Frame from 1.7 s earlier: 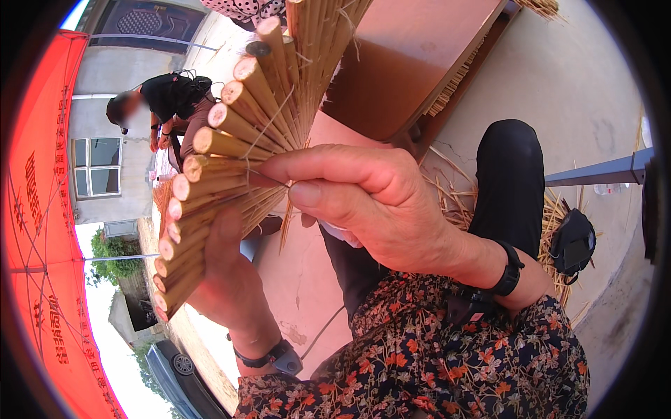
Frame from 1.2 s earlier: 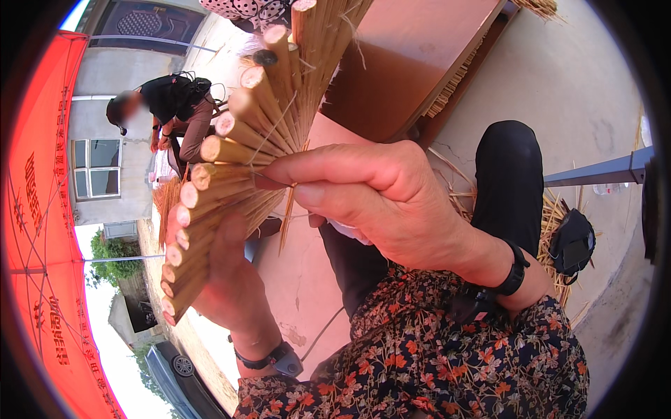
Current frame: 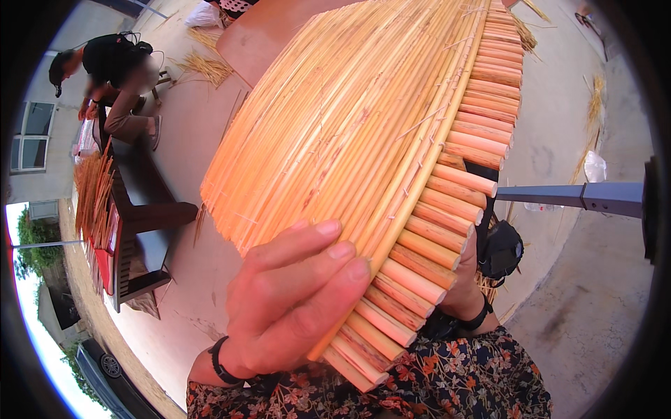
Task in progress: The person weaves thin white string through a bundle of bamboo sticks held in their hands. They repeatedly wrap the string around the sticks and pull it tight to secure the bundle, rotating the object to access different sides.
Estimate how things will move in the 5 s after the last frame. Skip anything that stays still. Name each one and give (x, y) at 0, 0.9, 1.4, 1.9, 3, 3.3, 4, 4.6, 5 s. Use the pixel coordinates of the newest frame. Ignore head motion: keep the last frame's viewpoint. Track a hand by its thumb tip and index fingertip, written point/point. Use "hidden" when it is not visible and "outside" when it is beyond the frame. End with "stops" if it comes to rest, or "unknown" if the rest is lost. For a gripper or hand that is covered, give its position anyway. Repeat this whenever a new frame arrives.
stitched bamboo stick mat: (367, 147) (367, 147) (367, 146) (362, 147) (356, 143) (349, 153) (332, 165) (321, 170) (320, 169)
left hand: (350, 292)/(364, 268) (355, 292)/(369, 271) (346, 289)/(363, 265) (346, 288)/(362, 266) (351, 277)/(366, 253) (344, 283)/(360, 260) (333, 274)/(348, 255) (328, 274)/(340, 261) (329, 278)/(344, 262)
right hand: (420, 250)/(398, 219) (427, 258)/(418, 224) (428, 254)/(417, 219) (426, 263)/(412, 227) (398, 236)/(378, 203) (407, 240)/(384, 202) (385, 245)/(389, 234) (350, 251)/(357, 242) (337, 229)/(348, 225)

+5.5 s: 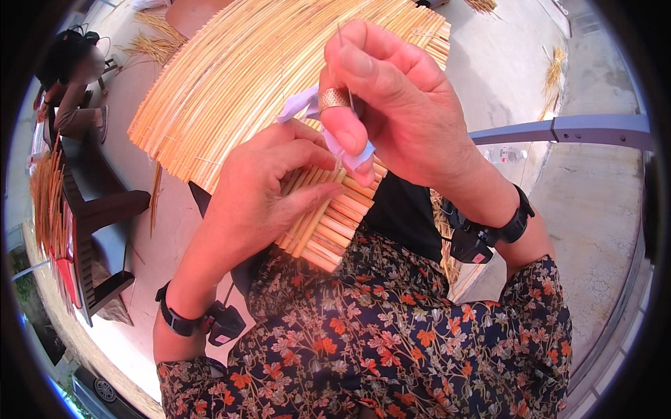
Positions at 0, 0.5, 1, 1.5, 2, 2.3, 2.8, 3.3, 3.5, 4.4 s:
stitched bamboo stick mat: (283, 94) (294, 98) (295, 113) (285, 123) (277, 126) (277, 126) (277, 126) (272, 129) (269, 131) outside
thin white string: (338, 168) (291, 111) (322, 136) (327, 147) (326, 156) (333, 156) (332, 156) (316, 160) (303, 166) hidden
metal sewing needle: (341, 37) (396, 28) (392, 66) (386, 111) (362, 156) (349, 180) (349, 180) (335, 181) hidden hidden
left hand: (331, 189)/(324, 167) (311, 115)/(302, 125) (208, 185)/(167, 152) (312, 226)/(324, 205) (313, 222)/(320, 206) unknown
right hand: (358, 46)/(344, 83) (405, 15)/(387, 30) (369, 119)/(375, 115) (372, 137)/(383, 138) (383, 177)/(366, 166) (401, 177)/(372, 168) (395, 172)/(369, 167) (373, 157)/(371, 152) (373, 167)/(374, 159) outside

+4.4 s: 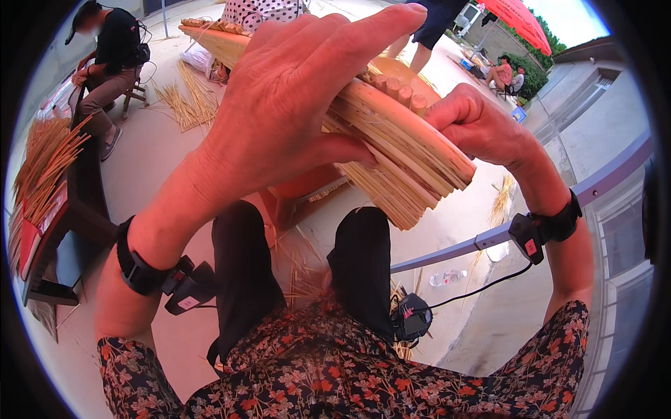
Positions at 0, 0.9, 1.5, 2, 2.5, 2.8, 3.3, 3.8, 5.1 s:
stitched bamboo stick mat: (372, 131) (418, 139) (431, 131) (442, 134) (446, 137) (449, 139) (441, 134) (269, 207) (444, 205)
left hand: (362, 125)/(406, 14) (425, 113)/(464, 55) (435, 105)/(468, 51) (429, 112)/(470, 50) (428, 111)/(466, 60) (437, 109)/(475, 64) (417, 96)/(449, 49) (284, 252)/(265, 216) (487, 144)/(498, 112)
right hand: (422, 147)/(407, 149) (466, 150)/(459, 136) (476, 131)/(479, 95) (464, 140)/(451, 120) (462, 150)/(445, 131) (463, 153)/(448, 139) (452, 152)/(443, 137) (354, 286)/(353, 270) (472, 240)/(474, 213)

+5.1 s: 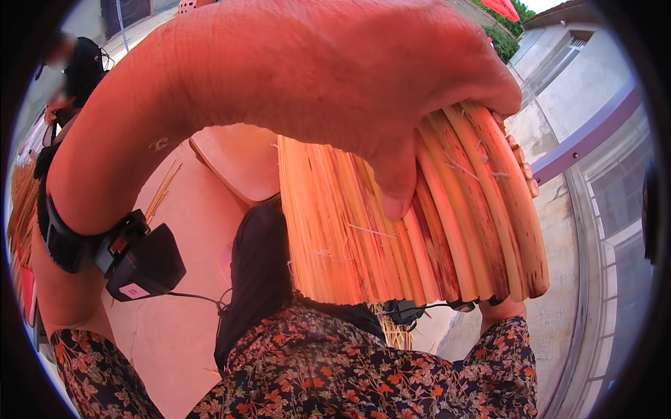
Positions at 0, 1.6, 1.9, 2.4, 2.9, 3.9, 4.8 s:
stitched bamboo stick mat: (388, 215) (405, 209) (387, 206) (500, 200) (417, 189) (424, 204) (412, 202)
thin white string: hidden (373, 353) (361, 355) (387, 305) hidden hidden hidden
metal sewing needle: hidden (337, 346) (334, 338) (384, 276) hidden hidden hidden
left hand: (419, 162)/(430, 129) (404, 243)/(293, 123) (361, 289)/(253, 113) (541, 215)/(458, 121) (431, 151)/(453, 109) (431, 164)/(453, 135) (419, 162)/(442, 136)
right hand: (407, 251)/(408, 227) (370, 326)/(363, 321) (370, 319)/(359, 319) (394, 286)/(398, 273) (422, 233)/(418, 218) (449, 228)/(440, 204) (430, 242)/(435, 211)

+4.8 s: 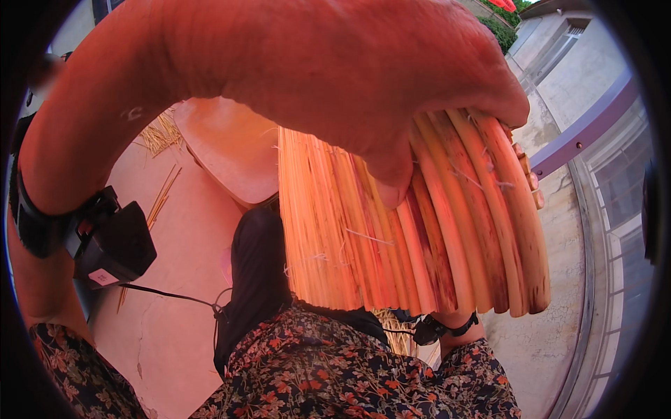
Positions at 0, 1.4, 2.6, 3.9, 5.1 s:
stitched bamboo stick mat: (393, 215) (408, 173) (229, 225) (289, 255) (292, 254)
thin white string: hidden hidden (204, 257) (336, 292) (339, 288)
left hand: (399, 172)/(424, 141) (443, 180)/(498, 128) (111, 264)/(94, 237) (293, 332)/(301, 320) (296, 332)/(304, 318)
right hand: (414, 259)/(417, 225) (441, 337)/(473, 205) (316, 328)/(309, 298) (312, 319)/(306, 297) (309, 329)/(305, 306)

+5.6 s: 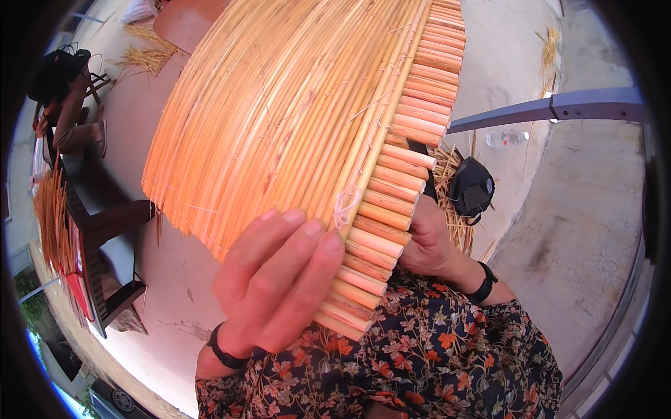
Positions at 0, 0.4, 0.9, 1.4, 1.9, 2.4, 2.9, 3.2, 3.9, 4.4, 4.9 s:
stitched bamboo stick mat: (309, 131) (306, 132) (304, 133) (302, 134) (288, 129) (235, 91) (81, 39) (85, 31) hidden hidden hidden
thin white string: (345, 206) (354, 204) (348, 205) hidden hidden hidden hidden hidden hidden (80, 108) (97, 131)
left hand: (321, 259)/(330, 237) (318, 260)/(327, 238) (322, 257)/(332, 234) (326, 253)/(337, 233) (297, 234)/(301, 218) (223, 212)/(174, 188) unknown
right hand: (368, 230)/(356, 202) (384, 181)/(357, 167) (374, 174)/(343, 168) (348, 203)/(337, 183) (329, 221)/(308, 198) (323, 180)/(326, 179) outside (64, 89)/(67, 79) unknown

